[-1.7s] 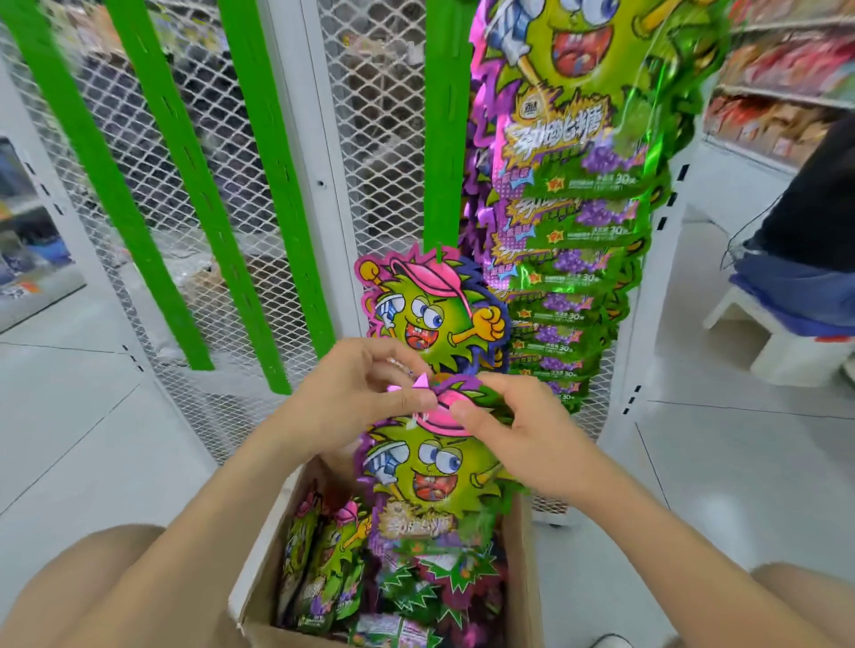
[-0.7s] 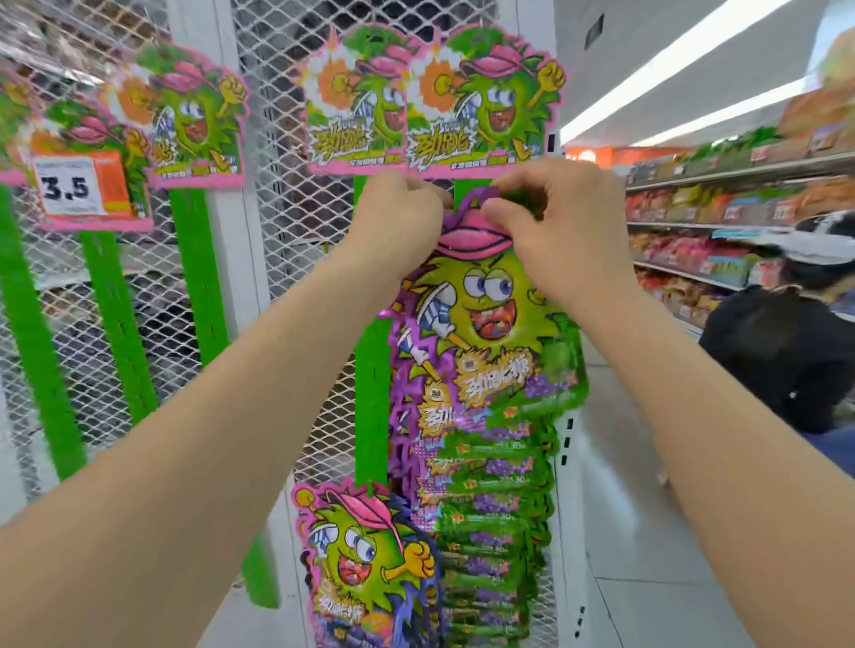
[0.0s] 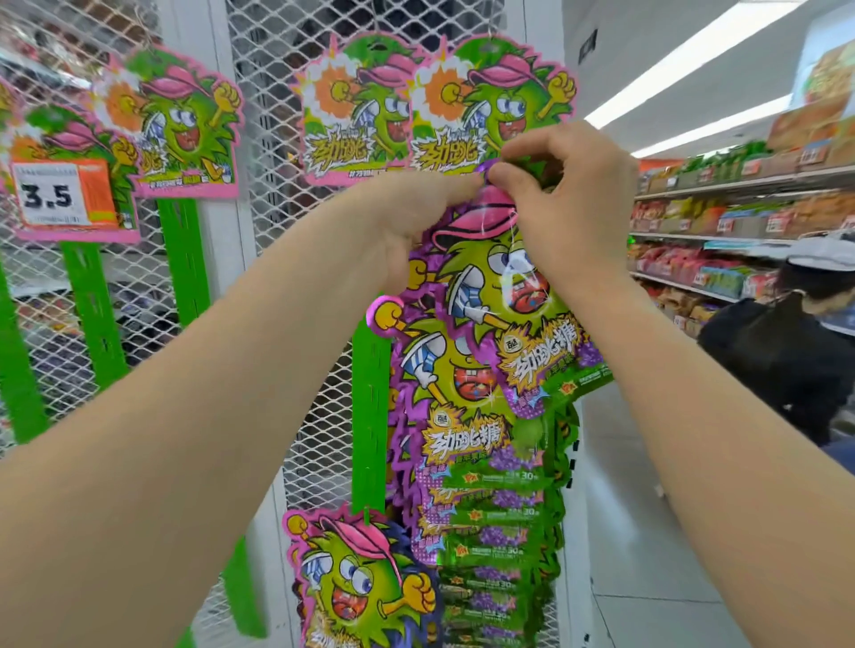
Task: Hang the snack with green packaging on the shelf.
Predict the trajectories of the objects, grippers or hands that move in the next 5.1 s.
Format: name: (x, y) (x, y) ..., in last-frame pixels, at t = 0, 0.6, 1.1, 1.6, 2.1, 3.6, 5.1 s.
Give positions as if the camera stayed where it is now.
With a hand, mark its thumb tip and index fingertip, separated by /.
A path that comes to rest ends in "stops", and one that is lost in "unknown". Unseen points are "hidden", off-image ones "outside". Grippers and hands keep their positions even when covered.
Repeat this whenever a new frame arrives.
green grape candy packet: (524, 291) (492, 326) (466, 319) stops
left hand: (505, 175)/(475, 210) (464, 224)/(456, 209) (365, 388)/(351, 353) (353, 468)/(334, 460) (325, 486)/(289, 461) outside outside
right hand: (498, 165)/(507, 154) (502, 224)/(504, 202) (485, 363)/(512, 321) (422, 600)/(412, 585) (393, 637)/(385, 630) outside outside

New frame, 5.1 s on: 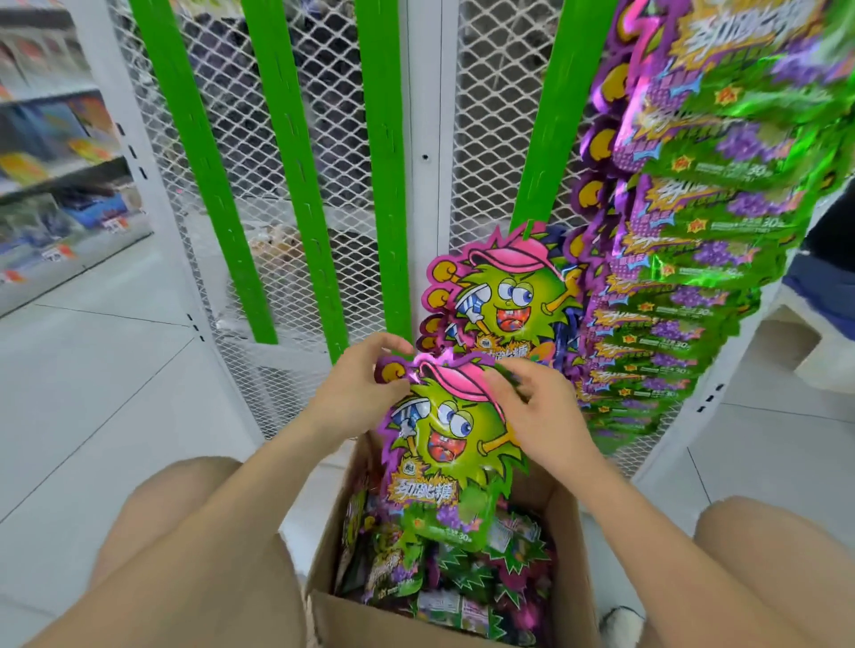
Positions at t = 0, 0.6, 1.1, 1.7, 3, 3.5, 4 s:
green grape candy packet: (448, 448) (431, 415) (402, 465) (391, 460) (404, 443) (420, 432) (413, 464)
left hand: (409, 384)/(412, 355) (412, 306)/(391, 302) (383, 371)/(367, 392) (398, 393)/(370, 420) (409, 364)/(401, 398) (420, 367)/(424, 398) (415, 399)/(401, 418)
right hand: (485, 370)/(493, 395) (445, 358)/(439, 358) (419, 409)/(415, 411) (399, 418)/(408, 418) (424, 405)/(431, 390) (429, 366)/(432, 355) (422, 390)/(428, 384)

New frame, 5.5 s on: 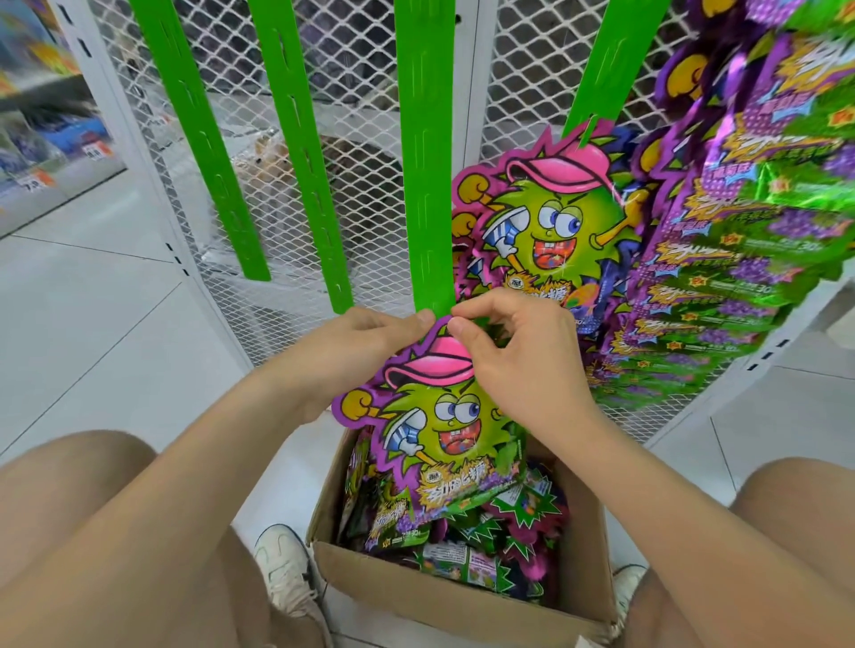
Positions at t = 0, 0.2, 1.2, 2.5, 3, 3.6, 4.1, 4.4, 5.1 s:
green grape candy packet: (448, 430) (446, 431) (449, 453) (441, 426) (436, 429) (404, 337) stops
green grape candy packet: (393, 521) (393, 521) (393, 521) (393, 521) (393, 521) (393, 521) (423, 479) (454, 484) (438, 475)
left hand: (446, 309)/(440, 347) (437, 334)/(447, 364) (428, 328)/(424, 361) (424, 373)/(424, 387) (420, 377)/(420, 383) (410, 360)/(396, 328) (445, 525)/(418, 499) (447, 543)/(444, 523) (406, 377)/(395, 392)
right hand: (455, 320)/(453, 315) (448, 327)/(452, 321) (463, 354)/(445, 338) (461, 345)/(452, 336) (448, 357)/(455, 343) (480, 409)/(469, 406) (499, 537)/(504, 541) (474, 506)/(477, 527) (477, 467)/(488, 454)

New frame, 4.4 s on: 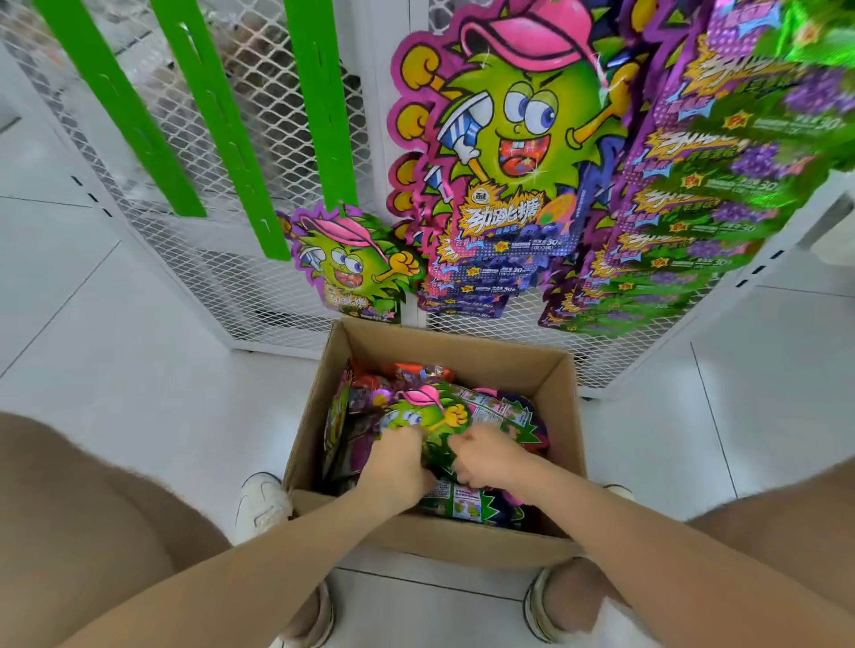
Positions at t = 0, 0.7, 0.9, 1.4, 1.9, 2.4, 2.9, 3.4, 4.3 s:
green grape candy packet: (425, 425) (388, 427) (365, 430) (332, 316) (347, 243) (223, 197) (226, 240) (257, 263) (308, 209)
left hand: (425, 481)/(422, 462) (367, 316)/(356, 333) (356, 304)/(363, 316) (370, 212)/(365, 225) (368, 184)/(334, 187) (326, 178)/(326, 218) (321, 166)/(327, 237) (321, 197)/(313, 234) (342, 394)/(342, 396)
right hand: (452, 443)/(456, 463) (449, 406)/(460, 393) (451, 387)/(475, 375) (405, 244)/(400, 243) (421, 217)/(413, 230) (352, 198)/(365, 172) (343, 201)/(354, 184) (363, 233)/(375, 228) (433, 382)/(437, 381)

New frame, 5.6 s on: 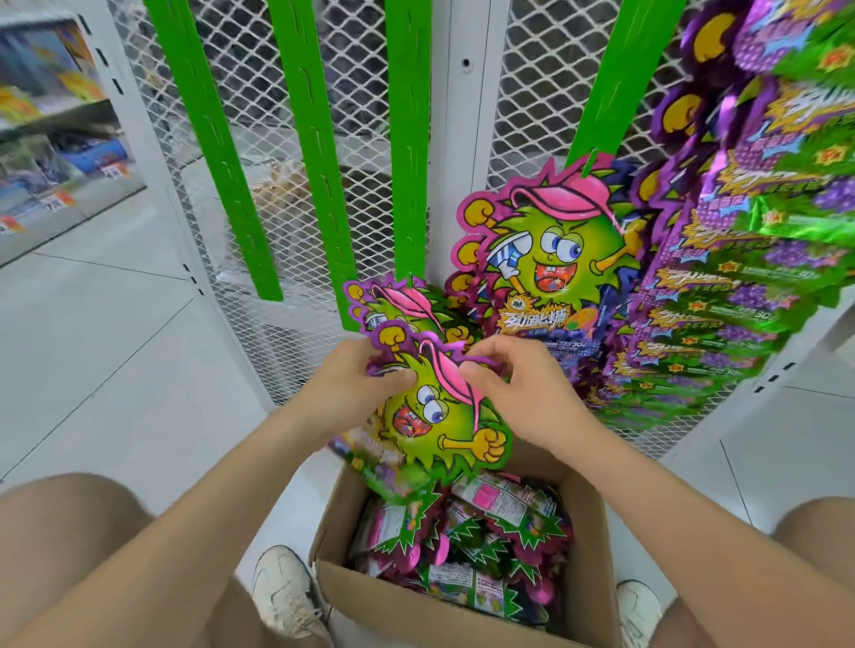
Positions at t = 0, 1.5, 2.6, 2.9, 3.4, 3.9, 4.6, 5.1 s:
green grape candy packet: (418, 417) (383, 342) (417, 309) stops
pink and blue candy packet: (398, 524) (398, 524) (412, 516) (415, 506) (454, 472) (450, 444) (601, 278) (599, 256)
left hand: (419, 374)/(415, 366) (395, 249)/(393, 282) (430, 504)/(411, 487) (412, 539)/(409, 502) (419, 415)/(426, 415) (416, 359)/(433, 356) (573, 109)/(587, 75) (599, 80)/(578, 121)
right hand: (464, 367)/(463, 367) (408, 259)/(413, 240) (476, 471)/(498, 471) (492, 477)/(497, 473) (479, 436)/(479, 417) (469, 384)/(456, 356) (611, 174)/(615, 180) (636, 142)/(617, 143)

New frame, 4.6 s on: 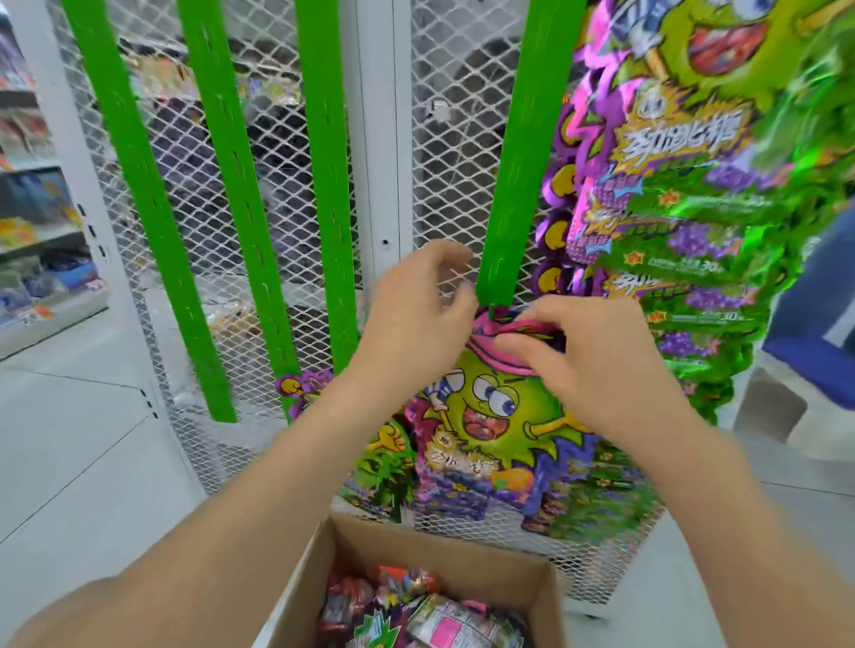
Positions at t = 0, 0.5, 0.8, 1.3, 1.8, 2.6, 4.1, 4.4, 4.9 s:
pink and blue candy packet: (492, 421) (499, 394) (484, 378) (475, 351) (462, 378) (475, 364) stops
pink and blue candy packet: hidden hidden hidden hidden hidden outside (449, 555) (482, 396) (516, 335)
left hand: (463, 282)/(473, 257) (484, 258)/(472, 287) (465, 240)/(447, 277) (493, 247)/(488, 282) (473, 278)/(480, 289) (413, 647)/(404, 632) (438, 491)/(441, 469) (454, 259)/(472, 262) (484, 198)/(504, 210)
right hand: (490, 337)/(500, 336) (513, 306)/(503, 305) (497, 288)/(497, 261) (508, 256)/(516, 246) (493, 293)/(500, 277) (513, 611)/(519, 607) (460, 481)/(469, 488) (515, 347)/(509, 326) (541, 226)/(548, 200)

